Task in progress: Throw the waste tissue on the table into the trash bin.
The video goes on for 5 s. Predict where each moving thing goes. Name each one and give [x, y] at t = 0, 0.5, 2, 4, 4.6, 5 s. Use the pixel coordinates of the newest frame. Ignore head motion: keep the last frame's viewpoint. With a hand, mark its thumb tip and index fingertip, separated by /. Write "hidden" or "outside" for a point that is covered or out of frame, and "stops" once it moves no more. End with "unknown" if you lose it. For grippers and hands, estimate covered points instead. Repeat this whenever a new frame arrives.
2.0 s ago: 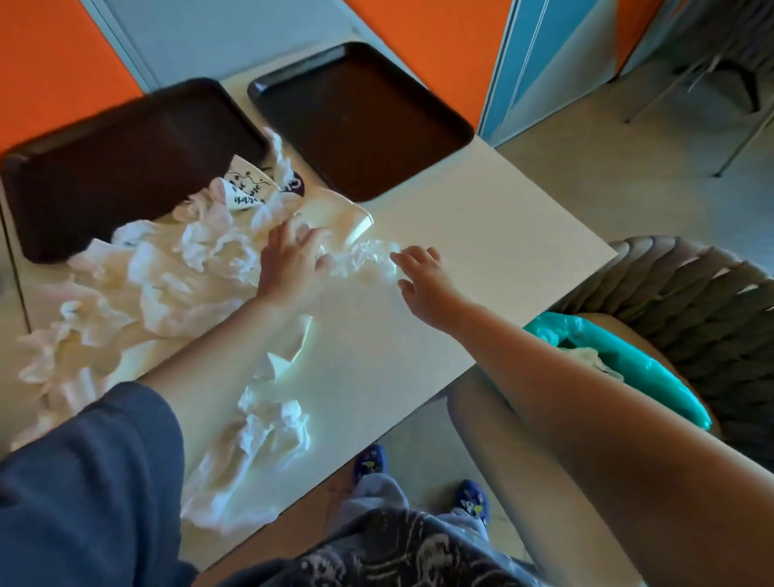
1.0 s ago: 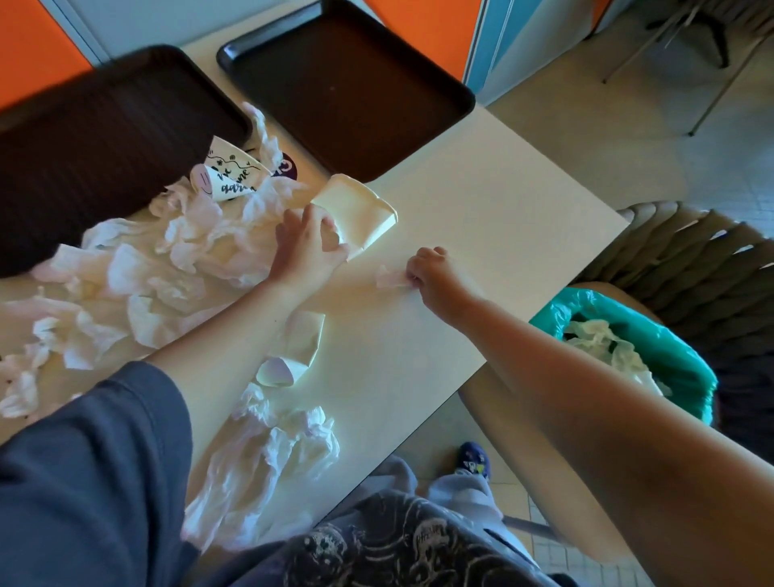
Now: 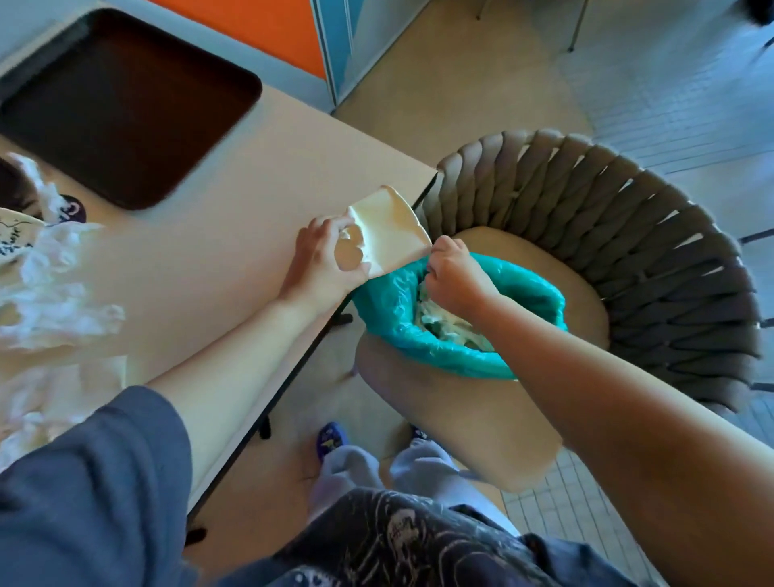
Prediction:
flattened cream paper cup: [387, 231] [465, 291] [473, 328] hidden hidden hidden
crumpled translucent wrapper: [408, 307] [496, 314] hidden hidden hidden hidden
squashed white paper cup: [87, 385] [87, 385] [87, 385] [216, 331] [374, 279] [486, 276]
crumpled white tissue wad: [134, 480] [134, 480] [134, 480] [174, 445] [322, 336] [437, 292]
left hand: [365, 267]/[351, 224] [439, 312]/[445, 284] [397, 279]/[399, 254] [145, 456]/[159, 446] [302, 341]/[311, 339] [423, 298]/[425, 300]
right hand: [436, 267]/[433, 267] [517, 304]/[506, 296] [429, 266]/[420, 252] [212, 372]/[188, 354] [377, 310]/[361, 296] [477, 302]/[467, 287]

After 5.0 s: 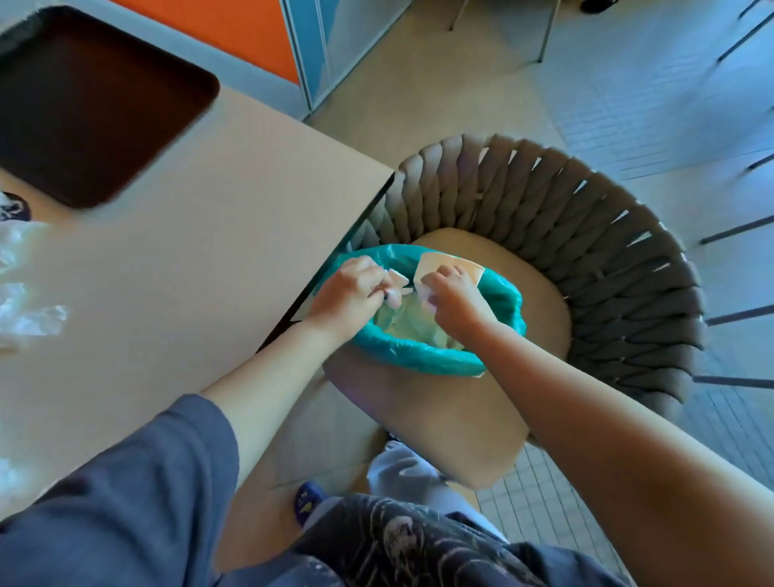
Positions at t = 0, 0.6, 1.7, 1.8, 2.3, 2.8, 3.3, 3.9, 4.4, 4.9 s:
squashed white paper cup: [445, 274] [445, 333] stops
crumpled white tissue wad: [394, 288] [414, 313] hidden hidden hidden hidden hidden hidden hidden hidden
long crumpled white tissue: outside outside outside outside [84, 513] [137, 465] [235, 387] [406, 313] [425, 312] [406, 313]
left hand: [379, 293]/[382, 296] [388, 297]/[405, 288] [25, 526]/[36, 506] outside outside/[15, 575] [55, 558]/[64, 522] [176, 432]/[182, 429] [371, 306]/[377, 308] [429, 310]/[429, 297] [353, 305]/[354, 292]
right hand: [436, 299]/[426, 285] [465, 305]/[442, 287] [66, 508]/[69, 451] [44, 540]/[39, 483] [83, 519]/[69, 533] [158, 461]/[140, 464] [268, 374]/[254, 370] [447, 315]/[440, 315] [474, 300]/[470, 310] [405, 266]/[403, 253]

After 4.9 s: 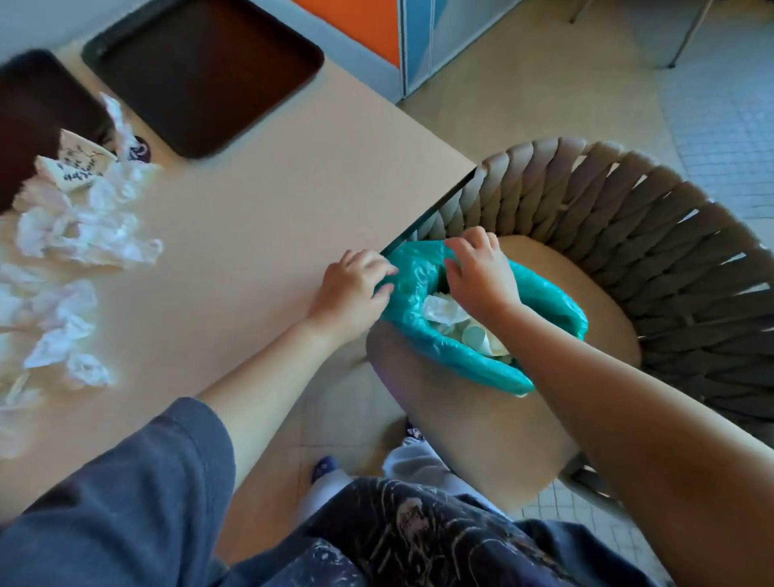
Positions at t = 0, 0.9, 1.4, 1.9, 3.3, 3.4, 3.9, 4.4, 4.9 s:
small crumpled white tissue: [87, 370] [87, 370] [77, 370] [68, 370] [429, 299] [441, 299] [448, 307] hidden hidden
left hand: [387, 290]/[390, 277] [118, 370]/[100, 349] [60, 409]/[69, 398] [57, 410]/[67, 396] [398, 288]/[401, 272] [415, 288]/[418, 268] [428, 289]/[443, 265] [287, 287]/[299, 267] [116, 360]/[114, 337]
right hand: [448, 259]/[449, 245] [148, 311]/[142, 293] [54, 372]/[34, 349] [109, 371]/[105, 370] [460, 286]/[446, 276] [481, 285]/[467, 276] [499, 290]/[488, 274] [367, 255]/[358, 238] [192, 303]/[184, 287]

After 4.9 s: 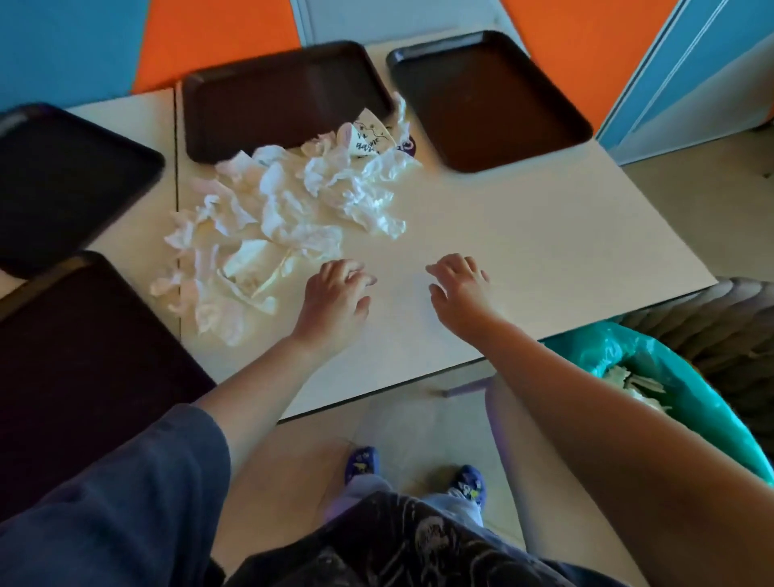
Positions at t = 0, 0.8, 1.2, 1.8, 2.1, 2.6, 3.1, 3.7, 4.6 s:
large crumpled white tissue: [214, 310] [214, 310] [227, 268] [244, 282] [259, 279] [260, 284] [271, 260] [433, 244] [645, 397]
flattened printed paper cup: [256, 265] [256, 265] [263, 268] [282, 277] [292, 281] [296, 294] [303, 262] [473, 254] [672, 432]
left hand: [362, 303]/[368, 284] [253, 300]/[226, 287] [225, 303]/[236, 292] [241, 314]/[248, 308] [254, 315]/[263, 304] [254, 311]/[268, 279] [259, 290]/[259, 275] [415, 268]/[426, 232] [639, 382]/[651, 379]
right hand: [437, 287]/[431, 271] [279, 275]/[246, 244] [268, 272]/[252, 259] [277, 293]/[292, 284] [293, 291]/[286, 250] [303, 285]/[297, 261] [315, 251]/[309, 234] [494, 250]/[493, 223] [716, 437]/[702, 429]

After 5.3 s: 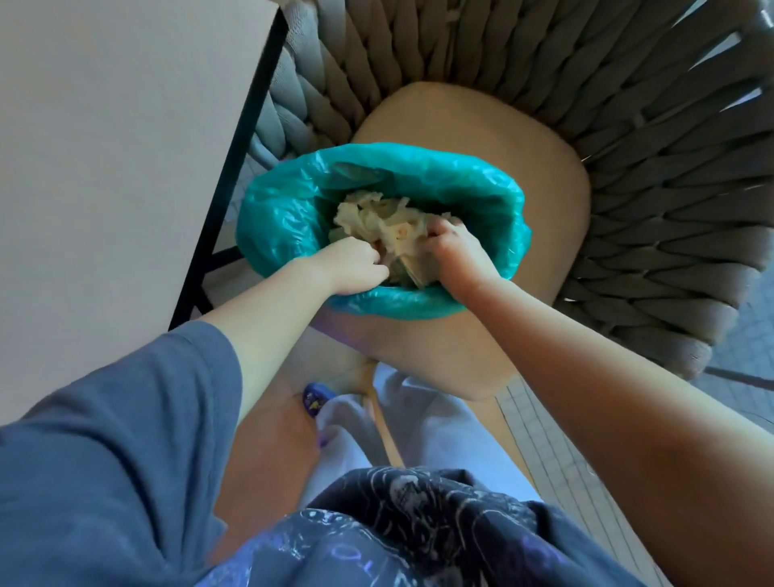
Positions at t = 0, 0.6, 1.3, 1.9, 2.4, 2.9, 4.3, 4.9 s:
flattened printed paper cup: [420, 254] [406, 263] hidden hidden hidden hidden hidden hidden
thin twisted tissue strip: outside outside outside outside outside hidden [434, 235] hidden
small white tissue scrap: outside outside outside outside outside outside [334, 232] hidden
left hand: [382, 268]/[364, 284] [361, 255]/[380, 241] [40, 398]/[39, 370] outside outside outside [340, 240]/[327, 182] [155, 282]/[163, 256]
right hand: [422, 253]/[421, 245] [437, 232]/[419, 217] [56, 333]/[47, 293] outside outside outside [452, 245]/[411, 223] [310, 220]/[278, 209]

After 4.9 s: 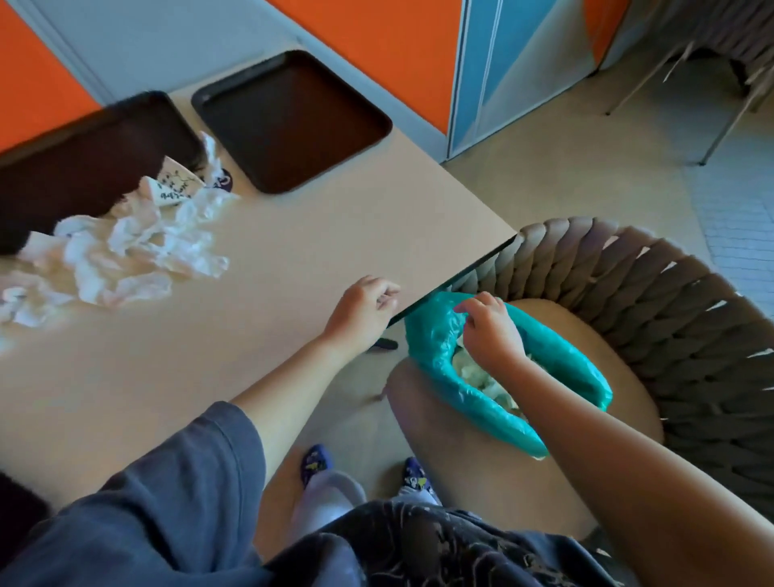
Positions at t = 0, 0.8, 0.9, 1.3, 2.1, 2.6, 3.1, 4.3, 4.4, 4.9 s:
folded crumpled white tissue: [140, 288] [140, 288] [148, 293] [166, 321] [186, 321] [291, 300] [440, 326] [474, 367] [474, 367] hidden
crinkled shiny white wrapper: [190, 252] [190, 252] [190, 252] [176, 267] [222, 284] [325, 274] [463, 333] hidden hidden hidden
left hand: [391, 298]/[398, 291] [131, 299]/[125, 280] [121, 301]/[112, 280] [130, 329]/[119, 330] [153, 329]/[158, 316] [259, 310]/[266, 301] [419, 316]/[433, 314] [481, 342]/[480, 342] [480, 328]/[484, 327] [340, 262]/[348, 254]
right hand: [475, 317]/[457, 304] [234, 283]/[218, 267] [204, 283]/[190, 263] [162, 294]/[175, 271] [232, 284]/[213, 280] [328, 289]/[318, 291] [485, 332]/[477, 336] [517, 348]/[524, 355] [509, 333]/[518, 340] [377, 255]/[382, 247]

